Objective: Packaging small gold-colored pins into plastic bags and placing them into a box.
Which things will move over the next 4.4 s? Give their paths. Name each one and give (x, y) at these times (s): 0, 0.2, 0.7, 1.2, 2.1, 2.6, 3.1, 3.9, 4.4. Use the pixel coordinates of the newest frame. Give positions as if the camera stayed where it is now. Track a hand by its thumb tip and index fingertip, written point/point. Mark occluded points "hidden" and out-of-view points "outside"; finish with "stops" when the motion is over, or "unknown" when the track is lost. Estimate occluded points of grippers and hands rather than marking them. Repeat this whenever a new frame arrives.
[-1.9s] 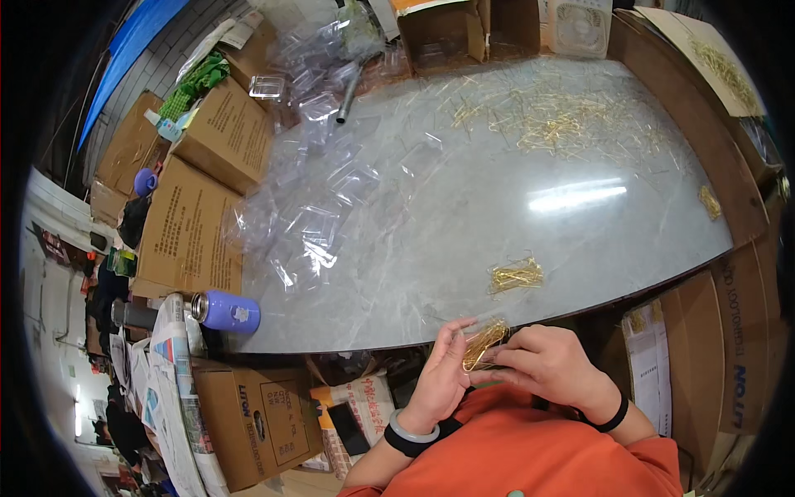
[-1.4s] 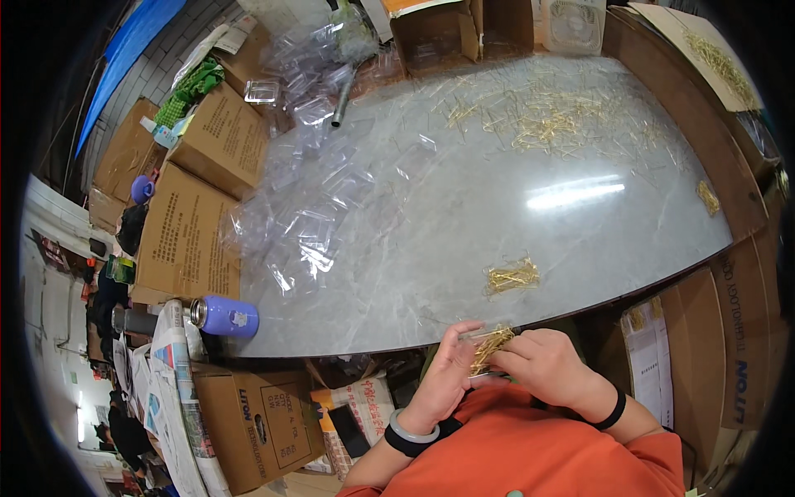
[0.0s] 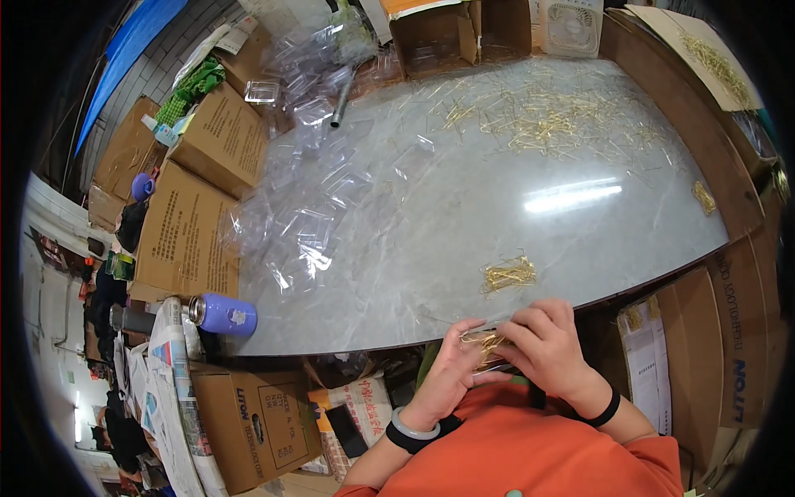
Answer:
small clear plastic box of gold pins: (486, 349) (485, 348) (490, 338) (494, 347) (491, 343) (490, 339) (437, 362) (483, 359) (469, 354)
thick bundle of gold pins: (508, 275) (508, 275) (508, 275) (508, 275) (508, 275) (508, 275) (508, 275) (497, 276) (461, 309)
left hand: (477, 345)/(481, 317) (460, 332)/(477, 320) (492, 344)/(486, 316) (485, 338)/(488, 317) (466, 326)/(479, 315) (455, 323)/(477, 312) (424, 360)/(423, 337) (463, 349)/(479, 341) (440, 336)/(471, 325)
right hand: (499, 352)/(498, 329) (500, 357)/(502, 327) (508, 341)/(511, 316) (513, 338)/(512, 319) (504, 357)/(502, 328) (506, 353)/(509, 316) (500, 334)/(495, 321) (501, 308)/(499, 267) (483, 322)/(467, 296)

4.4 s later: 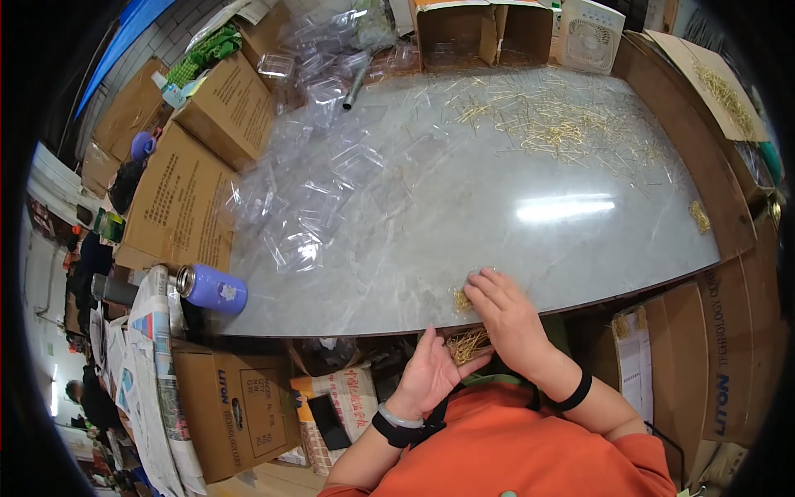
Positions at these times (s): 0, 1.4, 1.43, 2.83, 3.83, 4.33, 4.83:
small clear plastic box of gold pins: (467, 347) (495, 295) stops
left hand: (439, 327)/(470, 318) (497, 316)/(479, 269) (497, 316)/(480, 269) (494, 314)/(483, 273) stops
right hand: (485, 315)/(471, 287) (506, 325)/(514, 283) (501, 330)/(510, 287) (504, 298)/(507, 259) (517, 274)/(519, 265) (524, 286)/(527, 277) (513, 297)/(518, 277)

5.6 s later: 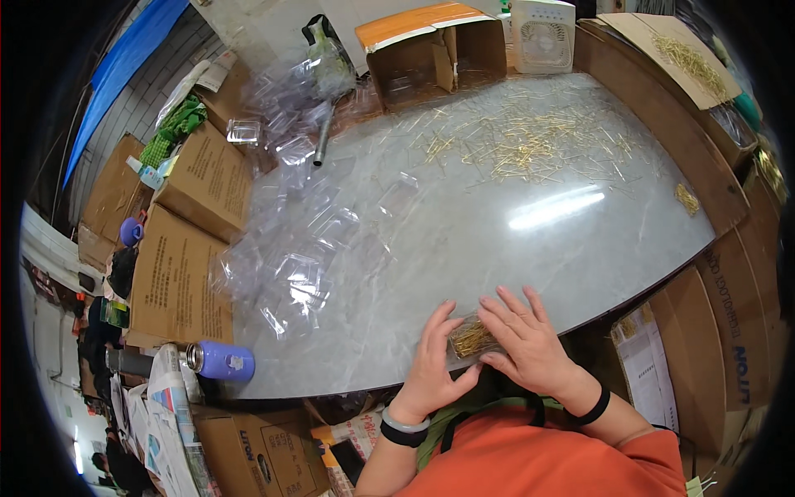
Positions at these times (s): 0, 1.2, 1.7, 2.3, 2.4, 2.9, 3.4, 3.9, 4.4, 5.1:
small clear plastic box of gold pins: (471, 338) (467, 348) (485, 337) (489, 324) (479, 320) (453, 323) (454, 340) (430, 326) (420, 288) (420, 288)
small bunch of gold pins: hidden hidden hidden hidden hidden (445, 171) (499, 254) (513, 257) (508, 291) (511, 317)
left hand: (477, 361)/(463, 318) (489, 376)/(450, 304) (491, 357)/(475, 312) (520, 339)/(500, 305) (518, 335)/(499, 303) (491, 341)/(489, 308) (484, 357)/(449, 312) (442, 357)/(411, 328) (493, 345)/(458, 303) (509, 333)/(505, 297)
right hand: (484, 355)/(482, 315) (472, 355)/(475, 310) (496, 346)/(491, 303) (498, 246)/(485, 220) (471, 222)/(461, 198) (442, 204)/(434, 181) (512, 301)/(500, 264) (517, 297)/(512, 275) (532, 320)/(529, 296) (533, 319)/(527, 304)

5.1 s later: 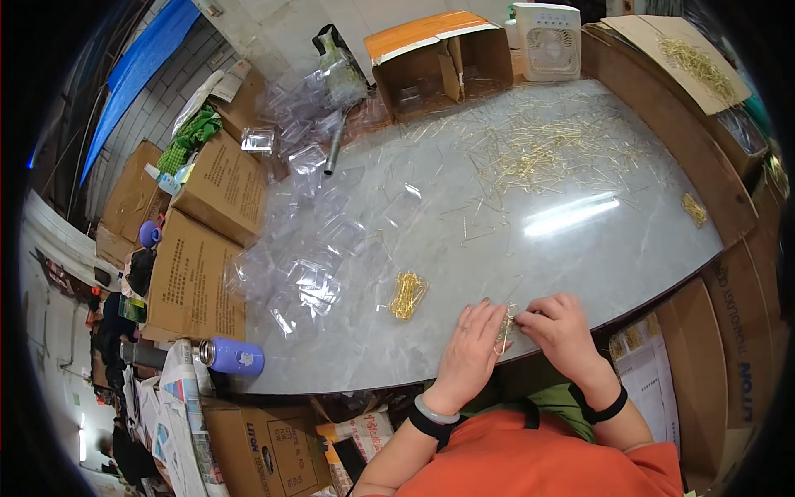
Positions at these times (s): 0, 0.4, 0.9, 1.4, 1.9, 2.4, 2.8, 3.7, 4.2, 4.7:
small bunch of gold pins: (507, 327) (503, 325) (507, 328) (480, 333) (472, 325) (489, 323) (489, 328) (484, 332) (468, 338) (474, 339)
left hand: (505, 342)/(502, 306) (499, 340)/(497, 303) (496, 343)/(495, 307) (480, 354)/(463, 307) (465, 346)/(462, 324) (482, 339)/(475, 306) (475, 342)/(478, 314) (474, 343)/(476, 318) (471, 349)/(466, 316) (472, 351)/(470, 328)
right hand: (529, 329)/(522, 314) (511, 322)/(505, 297) (530, 332)/(526, 319) (500, 342)/(497, 312) (490, 346)/(480, 315) (508, 340)/(502, 301) (507, 332)/(486, 299) (497, 349)/(483, 311) (488, 348)/(474, 316) (493, 351)/(483, 336)

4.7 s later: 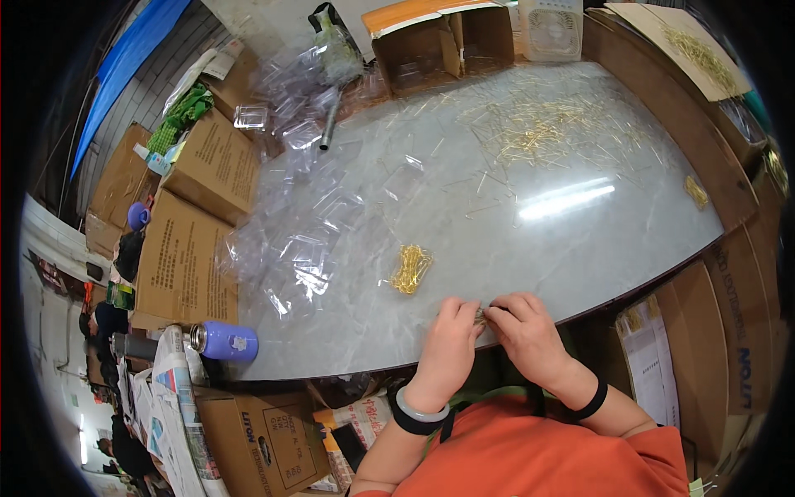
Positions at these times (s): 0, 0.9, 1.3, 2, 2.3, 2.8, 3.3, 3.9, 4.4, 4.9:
small clear plastic box of gold pins: (410, 268) (410, 268) (410, 268) (460, 298) (474, 322) (473, 323) (477, 319) stops
small bunch of gold pins: (481, 316) (495, 332) (494, 336) (529, 302) (485, 291) (471, 305) hidden hidden hidden hidden
left hand: (478, 328)/(476, 303) (473, 344)/(489, 323) (472, 344)/(480, 320) (449, 326)/(449, 286) (464, 343)/(474, 309) (466, 344)/(473, 310) (471, 342)/(459, 298) (476, 338)/(467, 296) stops
right hand: (501, 327)/(491, 311) (513, 348)/(505, 333) (514, 343)/(509, 336) (540, 309)/(547, 301) (503, 300)/(506, 291) (490, 310)/(487, 301) (491, 334)/(492, 289) (478, 334)/(477, 288) (493, 329)/(490, 283) (481, 342)/(479, 293)

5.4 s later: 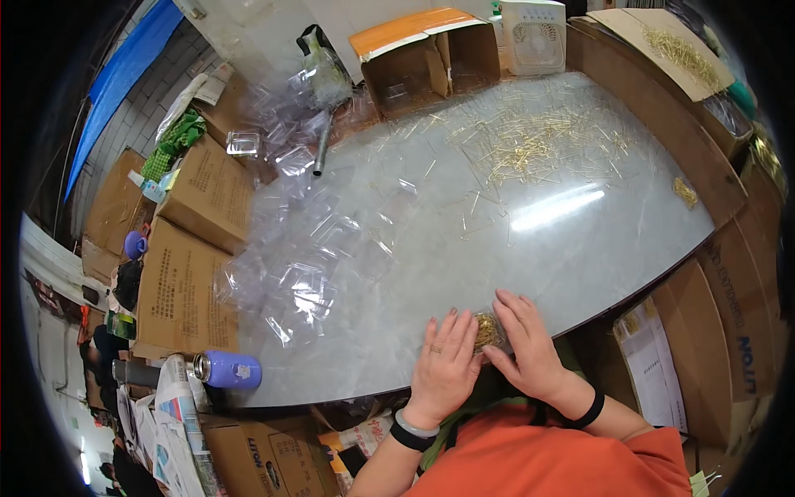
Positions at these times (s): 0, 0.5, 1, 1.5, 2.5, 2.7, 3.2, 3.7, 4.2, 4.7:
small clear plastic box of gold pins: (486, 331) (477, 329) (473, 331) (478, 327) (486, 324) (484, 325) (497, 318) (507, 316) (503, 311) (662, 219)
left hand: (477, 355)/(474, 319) (479, 354)/(454, 310) (474, 355)/(459, 313) (479, 361)/(461, 313) (462, 347)/(441, 308) (472, 340)/(451, 304) (480, 339)/(461, 300) (501, 338)/(493, 304) (503, 349)/(474, 303) (499, 351)/(477, 307)
right hand: (485, 352)/(495, 305) (477, 352)/(487, 297) (472, 351)/(476, 300) (477, 357)/(483, 304) (481, 339)/(487, 292) (480, 341)/(484, 294) (495, 337)/(502, 291) (510, 346)/(505, 290) (504, 334)/(508, 288) (653, 226)/(673, 213)

